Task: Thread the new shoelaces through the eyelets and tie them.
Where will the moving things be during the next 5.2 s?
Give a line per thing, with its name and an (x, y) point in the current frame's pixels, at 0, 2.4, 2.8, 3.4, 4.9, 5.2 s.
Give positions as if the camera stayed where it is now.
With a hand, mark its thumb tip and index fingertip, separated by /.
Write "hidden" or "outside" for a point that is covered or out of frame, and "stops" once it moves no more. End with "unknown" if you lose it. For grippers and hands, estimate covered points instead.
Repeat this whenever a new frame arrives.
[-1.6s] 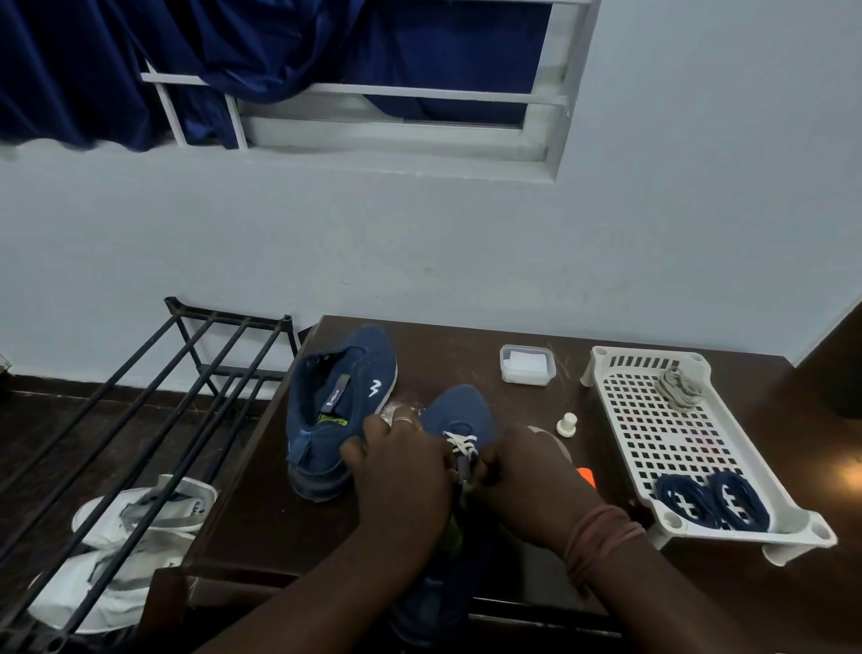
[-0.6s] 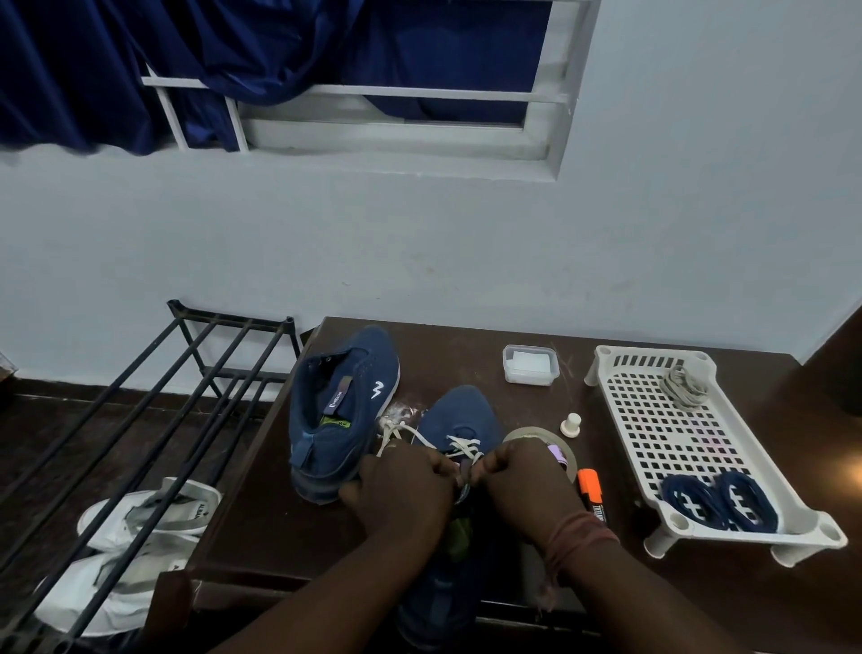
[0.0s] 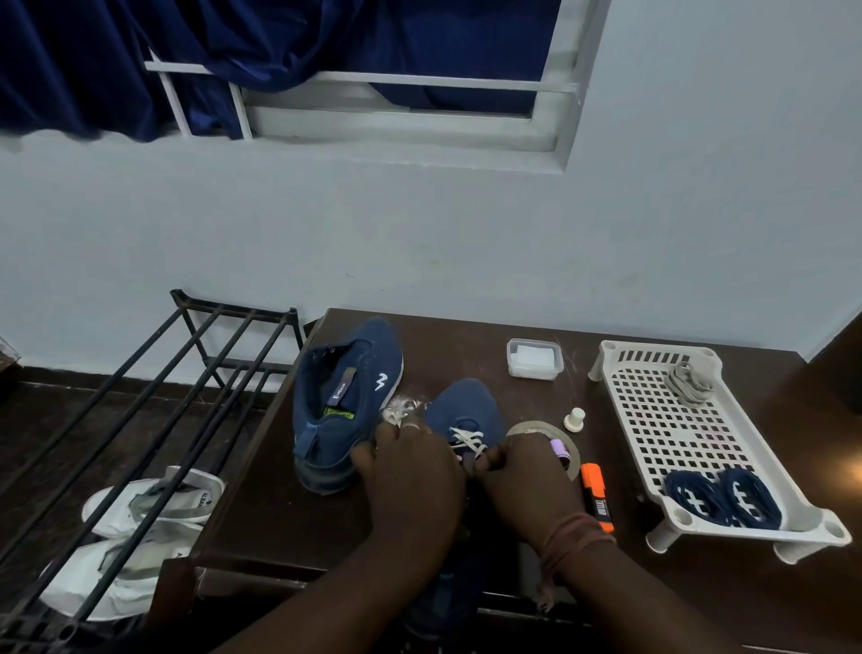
white shoelace: (466, 440) (471, 438) (467, 438) (469, 439) (479, 442) (485, 443)
right hand: (481, 463)/(478, 471) (558, 374)/(555, 382) (508, 425)/(535, 447) (544, 338)/(543, 392) (481, 446)/(491, 452) (506, 460)/(501, 458)

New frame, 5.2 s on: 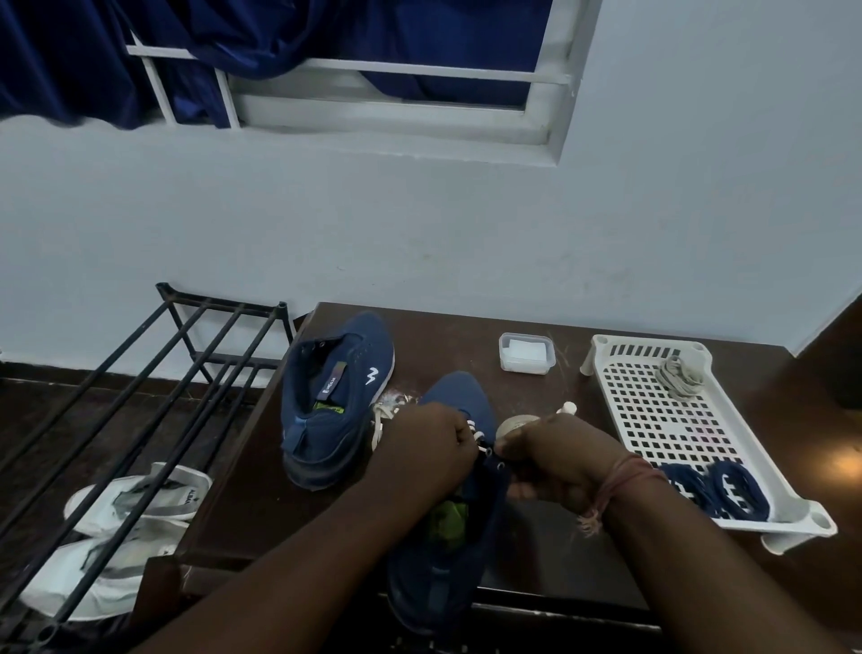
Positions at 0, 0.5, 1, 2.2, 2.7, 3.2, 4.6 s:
white shoelace: (477, 437) (481, 440) (480, 437) (455, 432) (459, 432) (457, 431) (457, 422)
left hand: (459, 430)/(446, 450) (470, 434)/(463, 450) (471, 439)/(464, 452) (421, 430)/(420, 433) (409, 426)/(403, 432) (402, 426)/(378, 433) (415, 389)/(433, 390)
right hand: (498, 454)/(492, 452) (496, 454)/(490, 454) (500, 451)/(493, 448) (502, 446)/(506, 465) (514, 395)/(533, 418) (527, 441)/(535, 450) (488, 413)/(491, 428)

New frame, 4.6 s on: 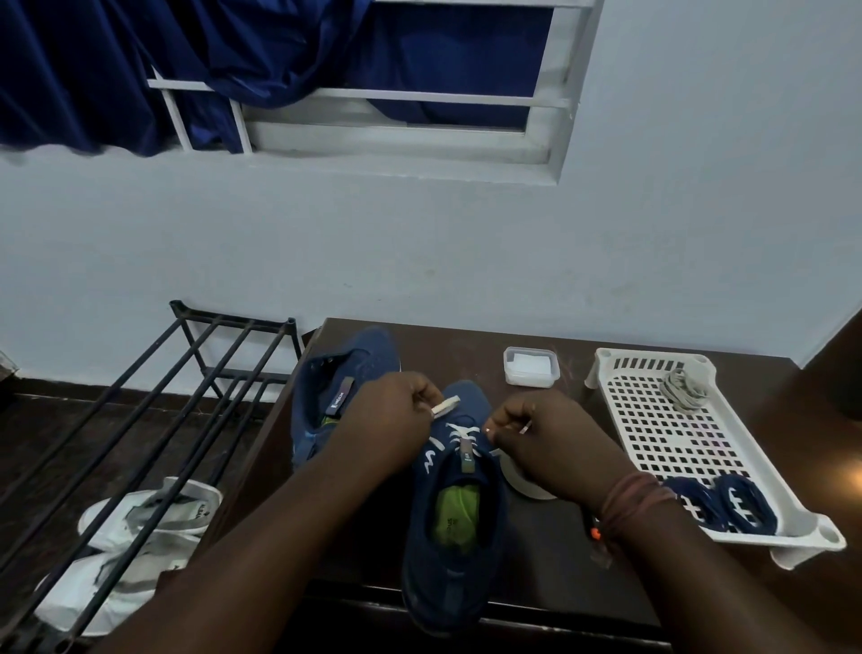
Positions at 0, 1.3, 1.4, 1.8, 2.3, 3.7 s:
white shoelace: (462, 436) (463, 434) (464, 434) (465, 434) (464, 437) (439, 450)
left hand: (421, 403)/(439, 405) (449, 454)/(460, 455) (453, 454)/(459, 457) (449, 441)/(444, 459) (443, 410)/(442, 417) (417, 453)/(419, 458)
right hand: (493, 427)/(495, 442) (488, 457)/(483, 469) (487, 461)/(482, 468) (484, 451)/(477, 463) (510, 329)/(490, 335) (464, 442)/(477, 464)

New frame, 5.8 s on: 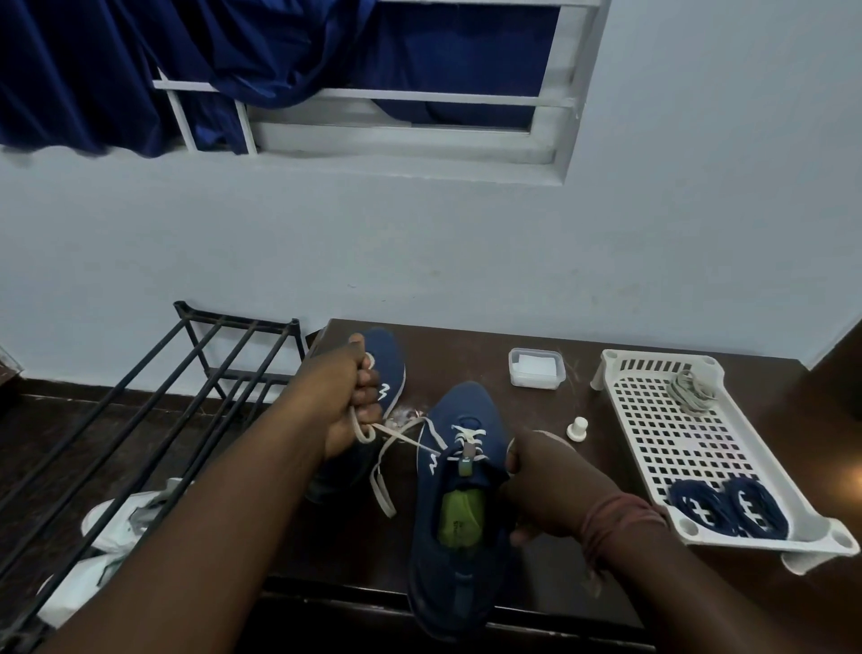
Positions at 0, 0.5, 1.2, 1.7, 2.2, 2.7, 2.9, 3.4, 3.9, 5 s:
white shoelace: (434, 437) (466, 441) (399, 438) (420, 422) (444, 456) (446, 452) (460, 441) (473, 441) (471, 439) (477, 448)
left hand: (364, 337)/(368, 361) (437, 444)/(425, 431) (394, 342)/(411, 325) (363, 376)/(377, 355) (394, 404)/(393, 427) (439, 423)/(444, 434) (440, 441)/(443, 451) (463, 453)/(460, 465) (473, 445)/(466, 448) (446, 472)/(434, 436)

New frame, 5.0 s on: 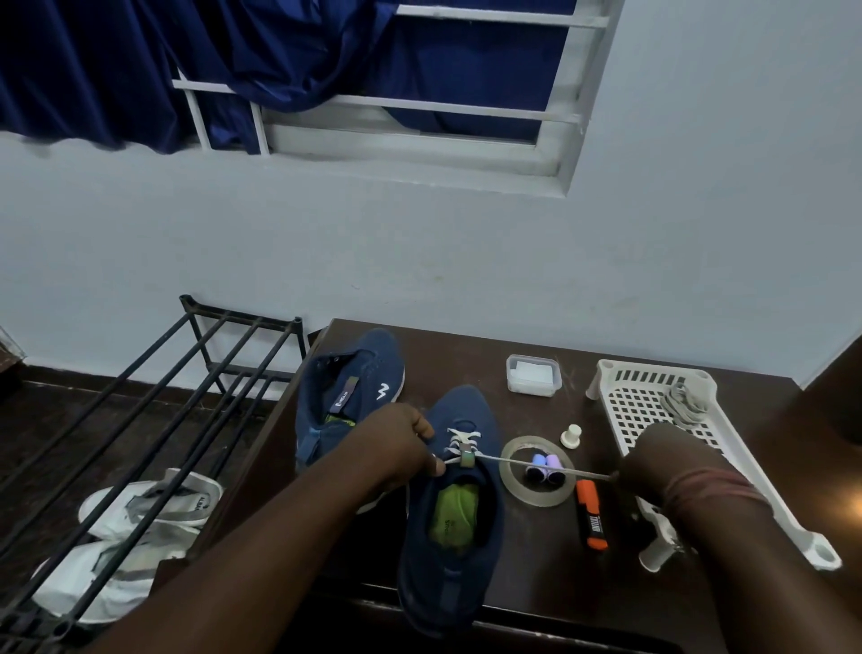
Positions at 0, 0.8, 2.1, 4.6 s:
white shoelace: (471, 449) (458, 434) (495, 462) (464, 446)
left hand: (440, 471)/(430, 436) (426, 361)/(434, 377) (477, 452)/(474, 469) (418, 437)/(409, 449)
right hand: (609, 464)/(631, 456) (542, 354)/(509, 367) (505, 487)/(502, 485) (528, 467)/(527, 487)

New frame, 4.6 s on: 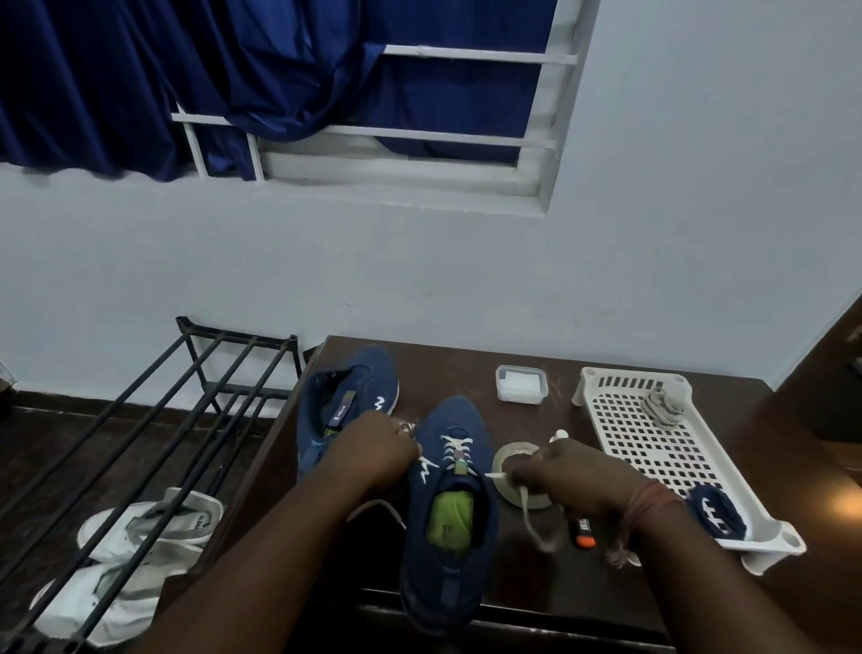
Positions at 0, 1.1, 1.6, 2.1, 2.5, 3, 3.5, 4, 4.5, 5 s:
white shoelace: (458, 453) (477, 423) (496, 323) (492, 373) (465, 421) (420, 464) (440, 359) (446, 354) (467, 412) (473, 389)
left hand: (414, 446)/(406, 459) (442, 223)/(481, 226) (518, 128)/(521, 142) (513, 134)/(522, 143) (458, 397)/(446, 374) (444, 430)/(453, 432) (442, 282)/(456, 281) (401, 255)/(412, 253) (462, 450)/(480, 447) (479, 442)/(482, 463)
right hand: (517, 470)/(517, 489) (576, 208)/(540, 218) (542, 152)/(528, 158) (547, 149)/(528, 171) (498, 394)/(488, 392) (458, 428)/(454, 434) (398, 426)/(389, 426) (450, 434)/(433, 455) (461, 390)/(451, 399) (457, 320)/(451, 307)

